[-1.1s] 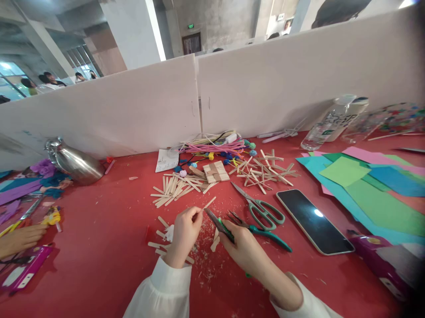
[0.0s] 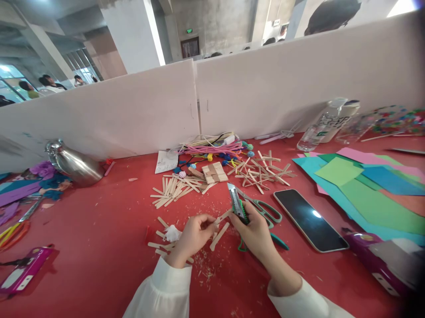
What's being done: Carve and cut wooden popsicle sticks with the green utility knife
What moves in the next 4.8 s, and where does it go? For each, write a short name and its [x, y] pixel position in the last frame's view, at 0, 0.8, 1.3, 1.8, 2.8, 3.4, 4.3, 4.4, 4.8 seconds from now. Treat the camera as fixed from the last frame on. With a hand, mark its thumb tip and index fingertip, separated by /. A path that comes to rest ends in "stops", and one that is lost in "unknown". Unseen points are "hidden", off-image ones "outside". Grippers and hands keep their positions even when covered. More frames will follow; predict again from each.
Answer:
green utility knife: [239, 210] [218, 224] [220, 226] [221, 228] [226, 229] [226, 236] [227, 228] [226, 228] [228, 238]
notched wooden popsicle stick: [222, 217] [200, 202] [198, 201] [201, 200] [204, 202] stops
left hand: [217, 224]/[218, 226] [199, 211]/[199, 216] [198, 210]/[197, 215] [200, 212]/[200, 217] [201, 213]/[202, 216] [202, 211]/[202, 217] [199, 214]/[198, 219] [199, 213]/[198, 219] [202, 212]/[202, 220]
right hand: [232, 212]/[233, 212] [223, 226]/[213, 214] [221, 225]/[213, 212] [223, 227]/[214, 215] [217, 228]/[222, 234] [215, 226]/[219, 236] [224, 228]/[218, 223] [220, 228]/[219, 233] [216, 227]/[220, 238]

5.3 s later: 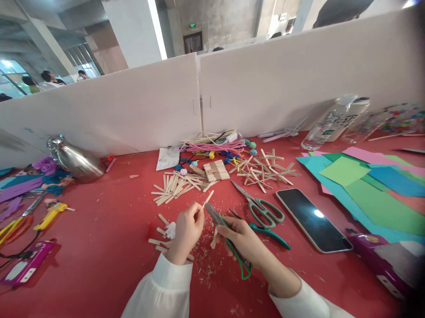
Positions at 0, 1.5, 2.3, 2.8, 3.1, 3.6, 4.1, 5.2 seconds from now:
green utility knife: [228, 236] [238, 215] [238, 216] [228, 221] [223, 229] [222, 231] stops
notched wooden popsicle stick: [206, 201] [215, 216] [221, 223] [206, 217] [198, 214] stops
left hand: [201, 210]/[202, 217] [210, 217]/[206, 223] [219, 229]/[214, 244] [200, 204]/[196, 216] [195, 202]/[191, 214] [199, 206]/[197, 217] [196, 203]/[195, 215] [196, 202]/[193, 215]
right hand: [216, 225]/[220, 236] [226, 212]/[235, 216] [227, 210]/[231, 214] [218, 221]/[226, 227] [218, 229]/[222, 238] [219, 230]/[219, 238] [217, 230]/[216, 233] [216, 232]/[215, 240]

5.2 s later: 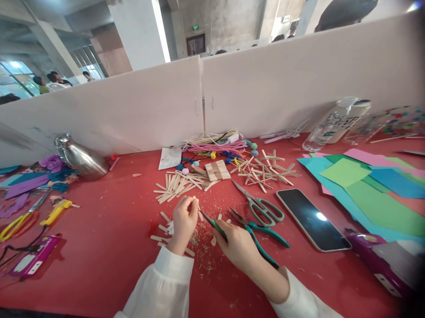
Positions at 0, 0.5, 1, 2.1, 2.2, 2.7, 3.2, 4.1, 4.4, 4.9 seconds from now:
green utility knife: [220, 231] [227, 229] [227, 228] [225, 224] [229, 233] [221, 223] [231, 233] [225, 225] [231, 219] [231, 223]
notched wooden popsicle stick: [199, 212] [210, 197] [209, 196] [208, 201] [208, 200] [208, 202] [207, 200] [207, 204] [206, 205] [208, 201]
left hand: [197, 200]/[195, 212] [204, 204]/[210, 196] [207, 206]/[212, 212] [202, 205]/[206, 212] [202, 205]/[205, 213] [202, 206]/[205, 215] [201, 205]/[205, 214] [202, 209]/[206, 218] [201, 209]/[205, 216] [203, 206]/[206, 214]
right hand: [216, 229]/[215, 237] [217, 218]/[221, 233] [219, 215]/[224, 228] [218, 221]/[222, 231] [217, 218]/[221, 233] [218, 224]/[219, 231] [218, 218]/[224, 233] [222, 223]/[224, 228] [228, 218]/[228, 220] [222, 218]/[230, 231]

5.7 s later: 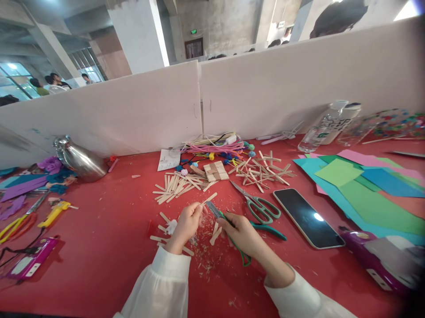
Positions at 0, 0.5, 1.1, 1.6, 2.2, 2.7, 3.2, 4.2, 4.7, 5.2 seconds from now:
green utility knife: [227, 225] [227, 233] [226, 224] [228, 233] [226, 221] [246, 218] [239, 207] [230, 219] [233, 228] [230, 227]
notched wooden popsicle stick: [207, 201] [208, 199] [207, 199] [207, 199] [208, 199] [197, 198] [203, 199] [206, 199] stops
left hand: [202, 205]/[203, 216] [204, 204]/[205, 215] [203, 204]/[206, 215] [201, 206]/[204, 212] [204, 205]/[206, 213] [192, 202]/[196, 206] [196, 198]/[199, 206] [201, 204]/[203, 209] stops
right hand: [218, 219]/[226, 232] [217, 218]/[222, 231] [218, 219]/[226, 229] [217, 216]/[220, 232] [218, 220]/[227, 228] [233, 212]/[233, 212] [234, 207]/[235, 202] [223, 221]/[222, 219] [223, 215]/[228, 231] [222, 216]/[228, 231]

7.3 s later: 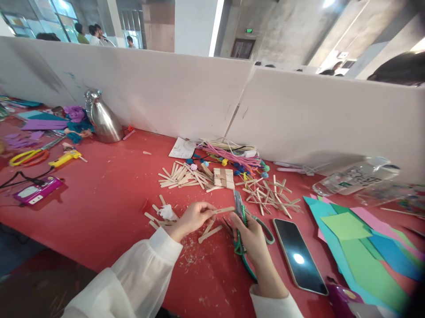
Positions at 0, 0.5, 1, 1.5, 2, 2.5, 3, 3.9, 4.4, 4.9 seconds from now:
green utility knife: [241, 217] [241, 224] [254, 206] [244, 215] [235, 218] [225, 221] [222, 222] [230, 222] [270, 225] [246, 252]
notched wooden popsicle stick: [223, 210] [223, 222] [231, 205] stops
plain wooden popsicle stick: [211, 233] [211, 233] [211, 233] [211, 226] [222, 228] [214, 232] [211, 233] stops
plain wooden popsicle stick: [209, 227] [209, 227] [210, 225] [216, 221] [222, 217] [206, 225] [199, 232] [201, 235] stops
left hand: [214, 210]/[215, 213] [215, 215]/[211, 222] [214, 231]/[208, 228] [205, 227]/[202, 230] [225, 226]/[219, 225] [211, 227]/[210, 219] [205, 222]/[206, 214] [211, 240]/[208, 224] [198, 280]/[213, 233] [199, 286]/[215, 242]
right hand: [233, 213]/[236, 223] [231, 220]/[237, 230] [244, 205]/[245, 204] [236, 216]/[237, 207] [223, 215]/[227, 220] [213, 223]/[217, 222] [212, 225]/[216, 225] [228, 218]/[232, 201] [248, 216]/[246, 216] [222, 243]/[216, 238]

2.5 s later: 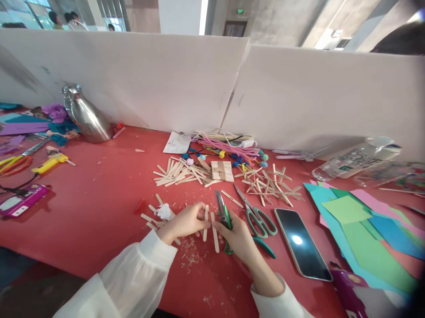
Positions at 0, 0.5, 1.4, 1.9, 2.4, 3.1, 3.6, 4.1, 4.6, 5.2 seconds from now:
green utility knife: [225, 218] [222, 219] [231, 219] [273, 220] [248, 249] [237, 252] [234, 249] [239, 247] [234, 247] [232, 248]
plain wooden popsicle stick: [206, 223] [199, 230] stops
left hand: [210, 225]/[210, 216] [204, 220]/[205, 212] [211, 239]/[207, 222] [200, 282]/[214, 231] [201, 289]/[216, 240] [204, 277]/[218, 247] [204, 267]/[220, 251] [206, 252]/[201, 257] [209, 273]/[221, 248] [206, 272]/[219, 246]
right hand: [213, 221]/[217, 219] [212, 222]/[216, 222] [228, 215]/[232, 196] [249, 212]/[247, 212] [224, 241]/[217, 236] [220, 240]/[217, 237] [220, 240]/[216, 237] [225, 238]/[221, 235] [221, 239]/[217, 235] [221, 240]/[215, 236]

